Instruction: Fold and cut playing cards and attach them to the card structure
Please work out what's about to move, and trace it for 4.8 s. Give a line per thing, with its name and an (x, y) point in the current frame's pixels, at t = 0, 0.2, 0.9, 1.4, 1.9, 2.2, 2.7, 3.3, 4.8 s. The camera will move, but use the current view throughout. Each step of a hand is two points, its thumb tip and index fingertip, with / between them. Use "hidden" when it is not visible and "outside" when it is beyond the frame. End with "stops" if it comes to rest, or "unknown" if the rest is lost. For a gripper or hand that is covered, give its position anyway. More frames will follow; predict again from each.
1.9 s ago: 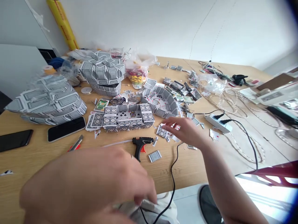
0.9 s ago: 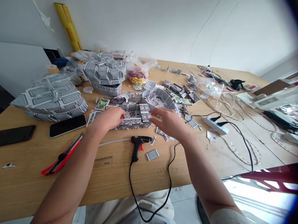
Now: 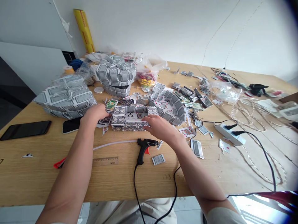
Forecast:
ten of diamonds playing card with black patterned back: (104, 121) (104, 121) (104, 121) (107, 114) (140, 110) (145, 112) (153, 105) (151, 107) (161, 107)
left hand: (110, 117)/(106, 116) (110, 118)/(104, 113) (110, 118)/(104, 113) (111, 111)/(102, 107) (138, 116)/(140, 102) (146, 118)/(149, 102) (141, 111)/(144, 99) (143, 116)/(140, 106) (151, 122)/(147, 116)
right hand: (144, 127)/(141, 123) (144, 127)/(141, 123) (144, 129)/(142, 124) (143, 130)/(141, 125) (148, 114)/(145, 107) (149, 116)/(145, 113) (156, 110)/(152, 107) (153, 110)/(149, 107) (151, 117)/(154, 97)

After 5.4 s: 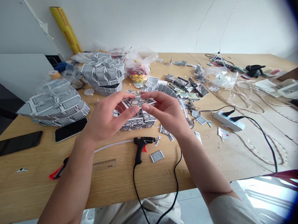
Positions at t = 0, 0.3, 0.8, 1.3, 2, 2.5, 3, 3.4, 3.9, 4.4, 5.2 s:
ten of diamonds playing card with black patterned back: (139, 103) (139, 104) (139, 104) (139, 104) (139, 105) (137, 108) (135, 114) (135, 118) stops
left hand: (139, 108)/(137, 98) (137, 111)/(137, 95) (135, 113)/(137, 93) (137, 112)/(136, 97) (135, 109)/(135, 100) (135, 115)/(133, 103) (134, 116)/(133, 111) (133, 118)/(132, 116) stops
right hand: (140, 107)/(141, 99) (137, 113)/(142, 99) (136, 114)/(138, 95) (136, 112)/(137, 98) (136, 111)/(136, 101) (136, 115)/(136, 104) (145, 113)/(138, 109) (148, 114)/(142, 111) (149, 118)/(145, 117) stops

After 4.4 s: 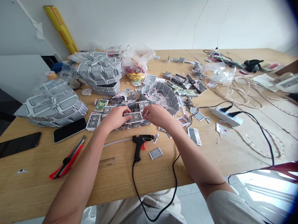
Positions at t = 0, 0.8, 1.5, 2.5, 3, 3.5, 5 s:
ten of diamonds playing card with black patterned back: (134, 117) (133, 116) (121, 111) (120, 122) (129, 101) (131, 100) (134, 94)
left hand: (132, 116)/(131, 114) (131, 116)/(130, 114) (113, 104)/(118, 106) (122, 105)/(123, 109) (122, 91)/(122, 100) (125, 95)/(125, 98) (135, 97)/(131, 103)
right hand: (146, 117)/(143, 116) (147, 117)/(143, 116) (139, 123)/(135, 117) (130, 117)/(130, 117) (134, 106)/(137, 106) (137, 101)/(136, 100) (137, 98)/(136, 105)

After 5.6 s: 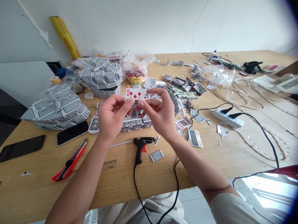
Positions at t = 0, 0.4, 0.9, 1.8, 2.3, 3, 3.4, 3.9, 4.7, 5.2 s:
left hand: (137, 100)/(130, 105) (136, 101)/(134, 102) (136, 100)/(130, 109) (136, 99)/(123, 106) (136, 98)/(123, 107) (136, 99)/(121, 101) (137, 100)/(125, 97) (137, 100)/(125, 99) (143, 109)/(133, 96) (143, 110)/(140, 99)
right hand: (137, 102)/(146, 95) (137, 104)/(141, 107) (136, 105)/(140, 106) (137, 103)/(144, 97) (137, 102)/(142, 101) (136, 103)/(143, 102) (136, 103)/(143, 102) (137, 103)/(142, 102) (139, 100)/(141, 100) (139, 105)/(138, 90)

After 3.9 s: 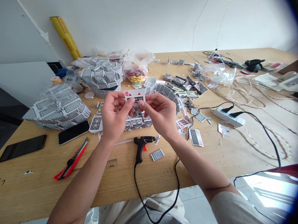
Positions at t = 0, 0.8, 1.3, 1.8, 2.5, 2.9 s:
ten of diamonds playing card with black patterned back: (135, 98) (137, 99) (139, 100) (140, 101) (142, 102) (142, 102)
left hand: (136, 99)/(125, 98) (143, 108)/(133, 95) (143, 109)/(140, 98) (142, 109)/(138, 101) (146, 113)/(138, 104) (147, 113)/(138, 104)
right hand: (137, 102)/(142, 101) (138, 99)/(141, 99) (139, 104)/(138, 89) (141, 101)/(140, 90) (142, 98)/(141, 92) (142, 98)/(142, 92)

